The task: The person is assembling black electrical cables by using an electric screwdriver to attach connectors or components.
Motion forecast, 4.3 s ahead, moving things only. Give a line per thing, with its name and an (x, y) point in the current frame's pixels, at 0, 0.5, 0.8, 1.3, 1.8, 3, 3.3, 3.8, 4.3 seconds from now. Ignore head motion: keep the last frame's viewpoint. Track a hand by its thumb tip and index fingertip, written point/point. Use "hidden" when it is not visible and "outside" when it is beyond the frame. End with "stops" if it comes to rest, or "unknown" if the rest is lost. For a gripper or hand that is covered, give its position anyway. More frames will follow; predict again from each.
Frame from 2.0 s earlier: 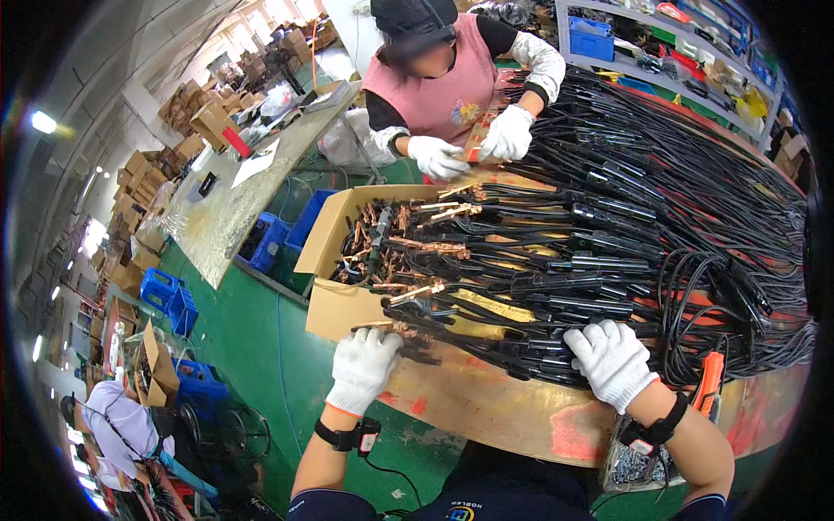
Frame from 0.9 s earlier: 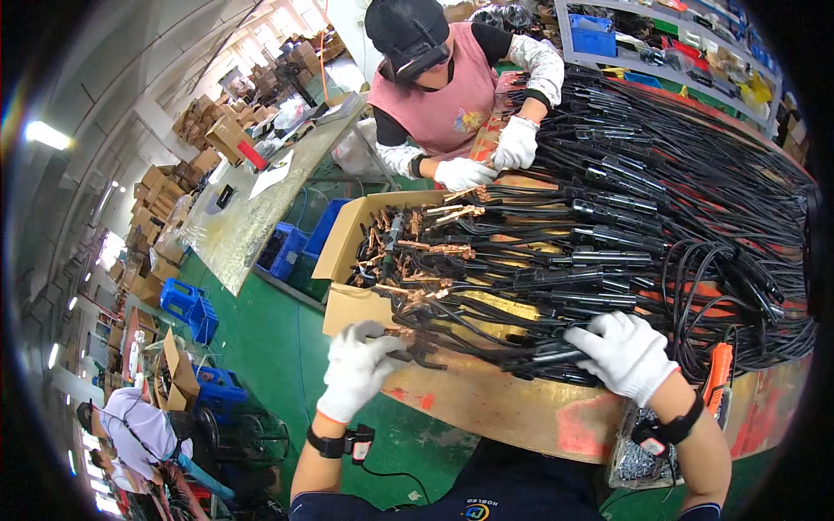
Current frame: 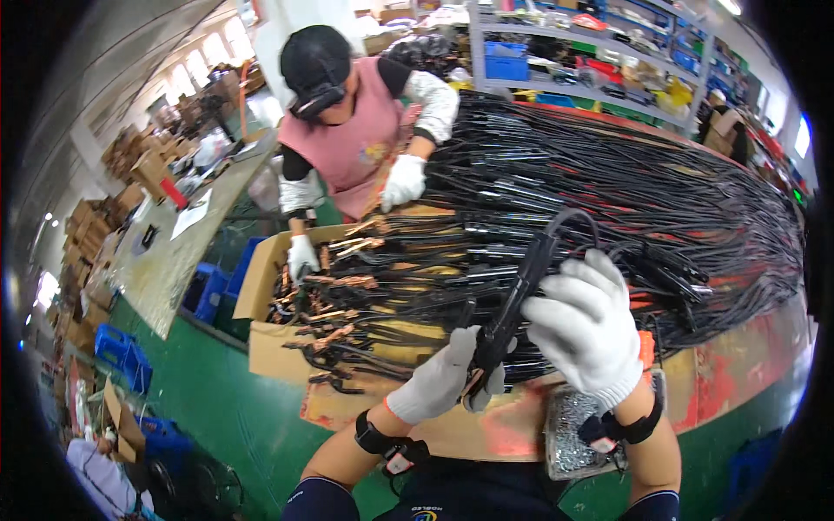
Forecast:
black electrode holder with cable: (512, 307) (635, 367) (634, 371) (628, 366) (604, 318) (583, 331) (586, 333) stops
orange electric screwdriver: (644, 358) hidden hidden hidden hidden (690, 424) (681, 436) (680, 434) (702, 410)
left hand: (464, 327)/(509, 345) (623, 356)/(623, 311) (618, 358)/(628, 317) (606, 367)/(627, 338) (612, 375)/(599, 334) (595, 367)/(581, 353) (602, 374)/(579, 349) (602, 373)/(583, 350) (565, 348)/(581, 396)
right hand: (543, 330)/(541, 309) (680, 282)/(673, 281) (669, 295)/(665, 289) (662, 289)/(653, 280) (643, 315)/(662, 287) (699, 428)/(728, 392) (672, 430)/(713, 408) (670, 429)/(720, 403) (736, 397)/(743, 370)

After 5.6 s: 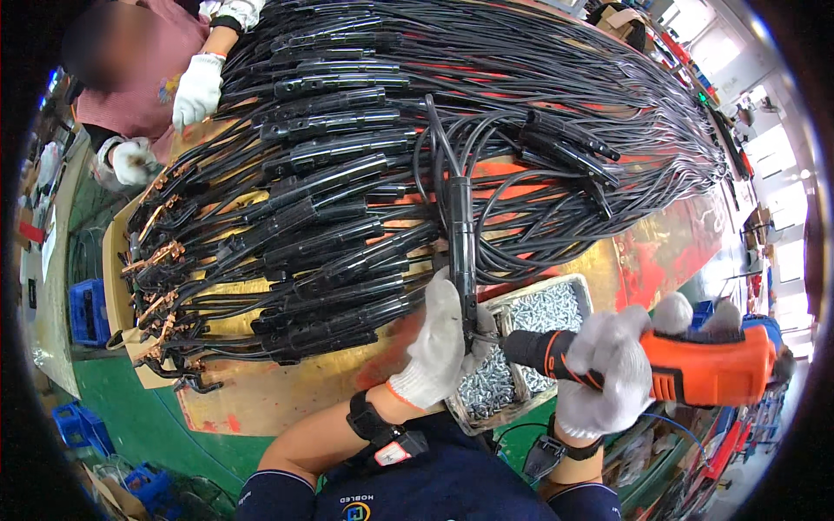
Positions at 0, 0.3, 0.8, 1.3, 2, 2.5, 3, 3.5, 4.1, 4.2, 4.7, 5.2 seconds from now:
black electrode holder with cable: (463, 258) (454, 255) (444, 248) (443, 247) (462, 251) (465, 252) (473, 257) (468, 254) (446, 164) (549, 138) hidden hidden
orange electric screwdriver: (645, 363) (651, 352) (637, 363) (637, 381) (665, 326) (647, 327) (652, 338) (641, 320) (673, 357) (668, 349) (549, 294) (550, 323)
left hand: (434, 276)/(461, 271) (433, 280)/(469, 295) (470, 295)/(456, 288) (479, 307)/(450, 278) (497, 316)/(448, 264) (496, 320)/(448, 264) (498, 329)/(464, 280) (499, 316)/(459, 276) (506, 248)/(483, 215) (593, 210)/(575, 205) (488, 294)/(482, 226) (191, 384)/(183, 363)
right hand: (630, 331)/(663, 315) (673, 323)/(699, 283) (653, 342)/(693, 321) (644, 353)/(695, 334) (697, 319)/(715, 265) (669, 314)/(696, 256) (644, 316)/(688, 260) (628, 295)/(675, 254) (735, 365)/(748, 341) (722, 347)/(734, 333) (556, 307)/(597, 259) (519, 299)/(523, 242)

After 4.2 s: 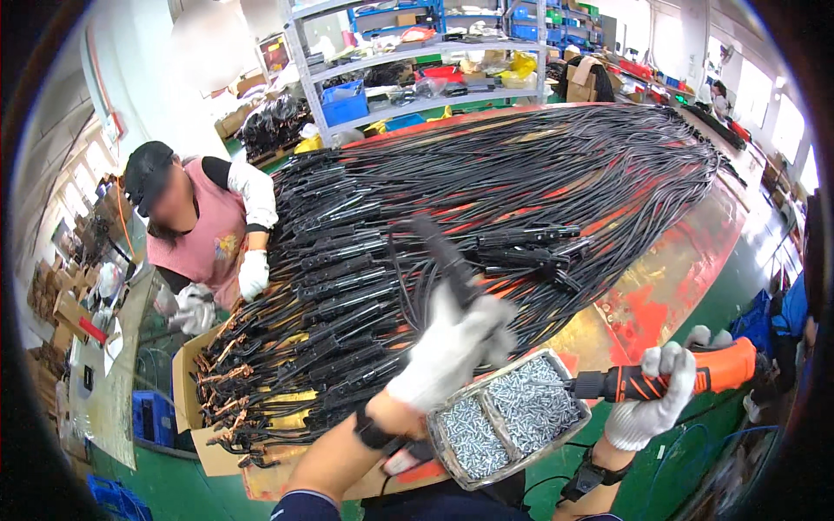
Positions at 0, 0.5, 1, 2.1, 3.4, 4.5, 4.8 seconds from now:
black electrode holder with cable: hidden hidden (360, 405) (348, 405) (276, 445) (444, 395) (443, 394)
orange electric screwdriver: (667, 378) (545, 372) (536, 395) (530, 360) (530, 360) hidden hidden
left hand: (494, 304)/(490, 303) (451, 381)/(442, 335) (252, 464)/(247, 448) (223, 431)/(218, 410) (278, 459)/(267, 442) (428, 375)/(436, 344) (423, 369)/(432, 340)
right hand: (685, 356)/(710, 332) (524, 380)/(560, 331) (477, 380)/(461, 340) (374, 422)/(362, 399) (287, 446)/(291, 438) (482, 286)/(472, 284) (466, 282)/(454, 271)

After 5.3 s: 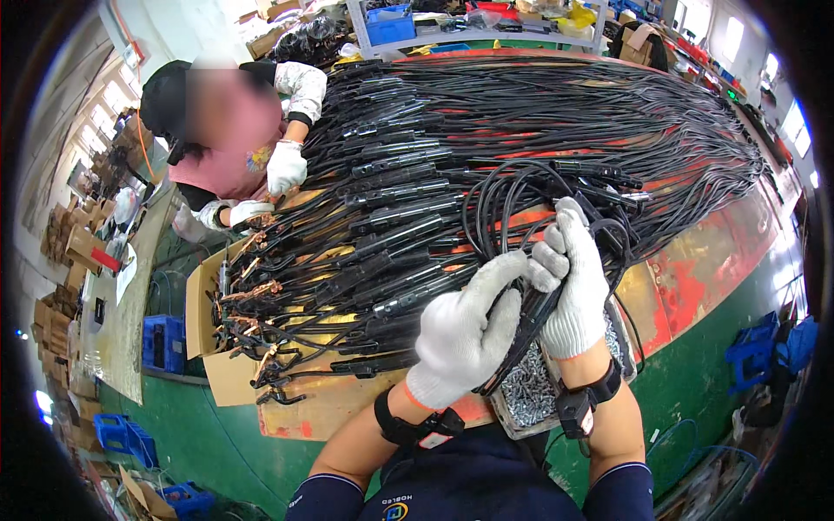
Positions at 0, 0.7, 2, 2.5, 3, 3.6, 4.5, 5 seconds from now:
black electrode holder with cable: (528, 326) (538, 288) (490, 279) stops
orange electric screwdriver: hidden hidden (650, 330) (666, 371) (655, 379) (666, 378) (635, 296) (639, 333)
left hand: (510, 294)/(518, 259) (535, 328)/(512, 264) (513, 315)/(503, 318) (515, 315)/(505, 320) (517, 316)/(505, 319) (524, 322)/(504, 306) (463, 302)/(512, 344) (470, 302)/(513, 337)
right hand: (569, 211)/(565, 202) (574, 193)/(576, 170) (685, 320)/(672, 293) (671, 363)/(687, 325) (644, 369)/(689, 337) (666, 365)/(688, 329) (639, 271)/(638, 260) (592, 317)/(643, 261)

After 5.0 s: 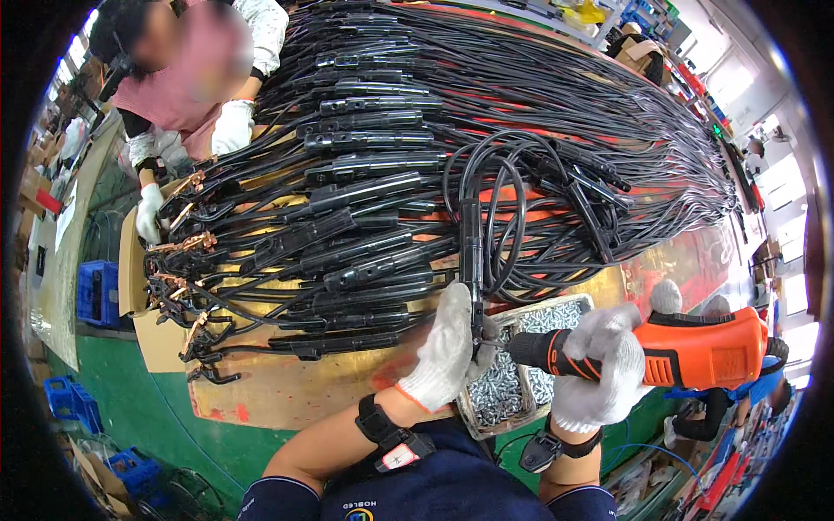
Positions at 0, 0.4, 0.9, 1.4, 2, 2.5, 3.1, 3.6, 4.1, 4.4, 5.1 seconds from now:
black electrode holder with cable: (470, 264) (472, 266) (470, 266) (461, 270) (465, 271) (466, 274) (471, 279) (470, 280) (475, 284) (474, 283) (337, 158)
orange electric screwdriver: (641, 354) (643, 360) (639, 341) (636, 333) (658, 363) (648, 360) (630, 307) (635, 307) (636, 289) (632, 286) (682, 369)
left hand: (444, 283)/(486, 328) (454, 288)/(479, 301) (462, 290)/(475, 296) (445, 286)/(473, 321) (496, 331)/(473, 317) (498, 335)/(477, 317) (508, 338)/(478, 305) (509, 340)/(479, 305) (509, 337)/(485, 314) (511, 337)/(490, 316) (388, 214)/(381, 208)
right hand: (608, 336)/(661, 282) (613, 336)/(673, 307) (612, 314)/(658, 279) (590, 315)/(613, 282) (660, 341)/(693, 322) (644, 340)/(669, 314) (653, 291)/(650, 287) (629, 291)/(643, 269) (581, 271)/(613, 224) (559, 272)/(602, 238) (708, 366)/(719, 339)

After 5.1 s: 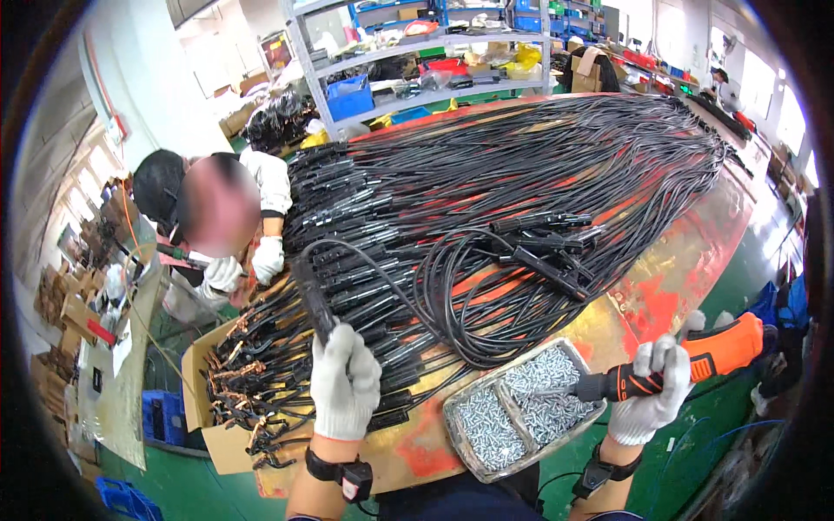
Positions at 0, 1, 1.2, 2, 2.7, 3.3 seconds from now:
black electrode holder with cable: hidden hidden (362, 394) (361, 405) (264, 421) (335, 381)
orange electric screwdriver: (671, 366) (547, 354) (512, 356) (518, 360) stops
left hand: (355, 331)/(352, 328) (348, 430)/(340, 410) (265, 445)/(257, 431) (200, 437)/(191, 416) (207, 439)/(197, 426) (301, 400)/(323, 379)
right hand: (675, 357)/(686, 324) (538, 372)/(536, 321) (460, 400)/(444, 364) (388, 412)/(385, 400) (291, 424)/(274, 400) (326, 372)/(326, 367)

